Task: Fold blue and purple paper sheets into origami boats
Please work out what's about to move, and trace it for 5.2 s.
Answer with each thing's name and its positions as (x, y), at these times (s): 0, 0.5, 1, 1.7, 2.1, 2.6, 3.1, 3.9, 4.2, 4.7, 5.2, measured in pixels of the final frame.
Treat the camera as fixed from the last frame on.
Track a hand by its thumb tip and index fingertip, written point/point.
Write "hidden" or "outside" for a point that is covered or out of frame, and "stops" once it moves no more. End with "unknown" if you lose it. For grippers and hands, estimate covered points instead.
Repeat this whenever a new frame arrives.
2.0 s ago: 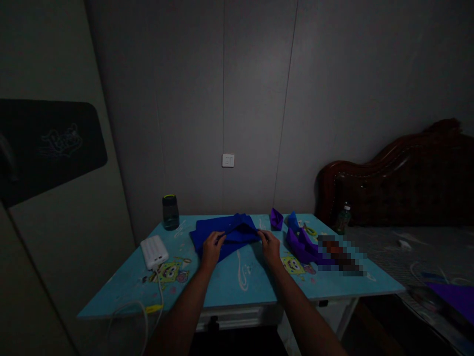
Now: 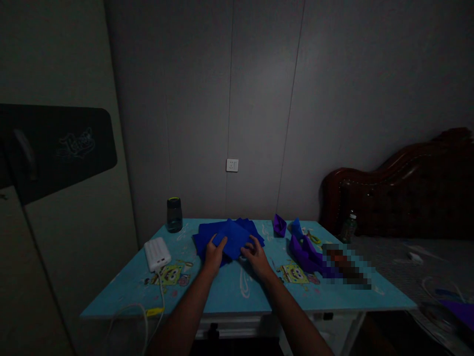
blue origami paper boat: (233, 240) (234, 242) (236, 247) (243, 246) (246, 241) (241, 237) (236, 242) (235, 247) (236, 246) (241, 241) (238, 248)
left hand: (226, 237)/(223, 231) (226, 238)/(221, 231) (226, 237)/(227, 236) (234, 241)/(236, 233) (243, 248)/(241, 237) unknown
right hand: (242, 248)/(245, 237) (243, 251)/(242, 242) (247, 246)/(246, 249) (247, 244)/(245, 241) (248, 244)/(244, 242) (248, 243)/(250, 247) (245, 247)/(247, 248) (242, 252)/(240, 245) (243, 250)/(243, 246) (249, 242)/(250, 239) (245, 248)/(243, 243)

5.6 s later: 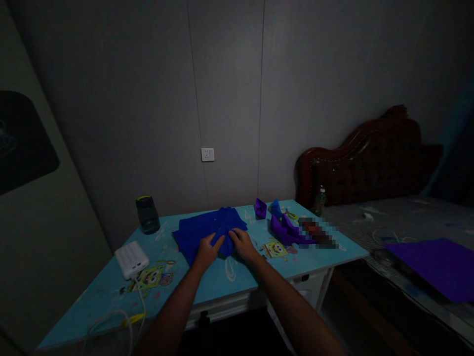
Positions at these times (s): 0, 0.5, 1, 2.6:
blue origami paper boat: (224, 242) (225, 246) (225, 244) (220, 218)
left hand: (224, 237)/(224, 236) (226, 239)/(225, 235) (228, 239)/(225, 235) (206, 206)/(206, 207)
right hand: (229, 232)/(228, 238) (227, 234)/(229, 242) (230, 232)/(234, 242) (231, 209)/(231, 213)

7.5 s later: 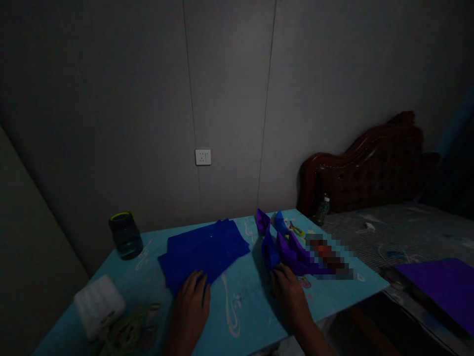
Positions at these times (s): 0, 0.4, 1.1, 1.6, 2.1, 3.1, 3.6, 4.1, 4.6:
blue origami paper boat: (270, 254) (275, 259) (277, 265) stops
blue paper sheet: (207, 256) (207, 256) (211, 255) (223, 264) (223, 266) (225, 283) (221, 277) (219, 274) (220, 282)
left hand: (207, 286)/(208, 275) (202, 291)/(199, 283) (214, 294)/(214, 297) (188, 281)/(185, 265) (194, 280)/(195, 279) (195, 288)/(196, 270) (183, 292)/(190, 296) (190, 278)/(182, 260) (207, 304)/(219, 291)
right hand: (275, 276)/(269, 272) (285, 279)/(281, 269) (236, 264)/(236, 256) (247, 259)/(248, 240) (242, 268)/(245, 244) (245, 272)/(246, 271) (249, 257)/(241, 248) (240, 268)/(240, 256) (235, 290)/(224, 284)

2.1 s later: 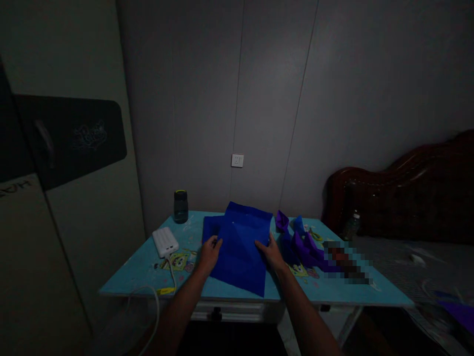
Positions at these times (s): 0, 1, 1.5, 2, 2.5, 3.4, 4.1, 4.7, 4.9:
blue paper sheet: (243, 244) (243, 256) (240, 251) (239, 250) (238, 256) (240, 255) (240, 256) (242, 252) (240, 251)
left hand: (223, 239)/(223, 240) (224, 241)/(226, 233) (215, 244)/(219, 248) (220, 237)/(215, 226) (229, 259)/(239, 253) (234, 263)/(239, 261) (231, 254)/(233, 250) (231, 252)/(232, 237) (229, 248)/(229, 243)
right hand: (258, 240)/(263, 227) (260, 243)/(261, 245) (265, 234)/(259, 230) (257, 242)/(258, 235) (250, 257)/(242, 251) (244, 271)/(242, 258) (253, 255)/(254, 246) (258, 247)/(259, 238) (261, 244)/(262, 235)

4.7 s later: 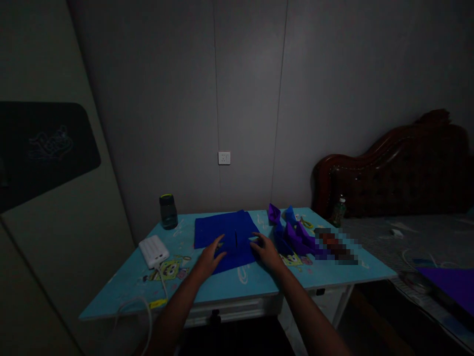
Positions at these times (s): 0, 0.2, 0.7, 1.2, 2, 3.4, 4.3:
blue paper sheet: (236, 250) (234, 249) (233, 249) (234, 244) (237, 238) (238, 245) (234, 248)
left hand: (224, 252)/(224, 237) (222, 248)/(222, 243) (220, 245)/(220, 242) (218, 242)/(215, 233) (216, 242)/(217, 240) (217, 245)/(218, 231) (215, 242)/(212, 233)
right hand: (251, 243)/(251, 234) (253, 240)/(254, 230) (250, 242)/(249, 236) (252, 240)/(248, 242) (253, 238)/(251, 236) (256, 236)/(256, 226) (253, 243)/(251, 237)

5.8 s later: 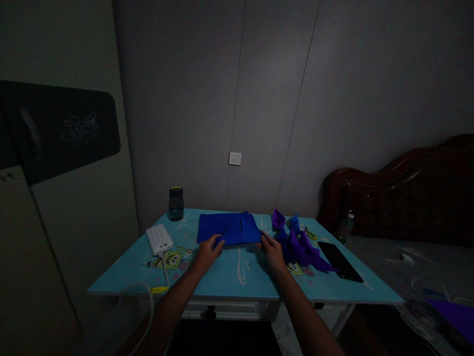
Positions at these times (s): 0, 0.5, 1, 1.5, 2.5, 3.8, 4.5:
blue paper sheet: (240, 231) (238, 232) (236, 233) (236, 232) (234, 235) (237, 238) (242, 246)
left hand: (223, 241)/(224, 237) (221, 240)/(222, 230) (218, 236)/(219, 229) (219, 236)/(218, 228) (223, 245)/(226, 234) (232, 243)/(231, 238) (222, 236)/(230, 234)
right hand: (262, 236)/(259, 231) (257, 240)/(254, 233) (256, 241)/(252, 236) (257, 240)/(252, 235) (253, 249)/(247, 235) (247, 247)/(248, 233) (258, 249)/(251, 242)

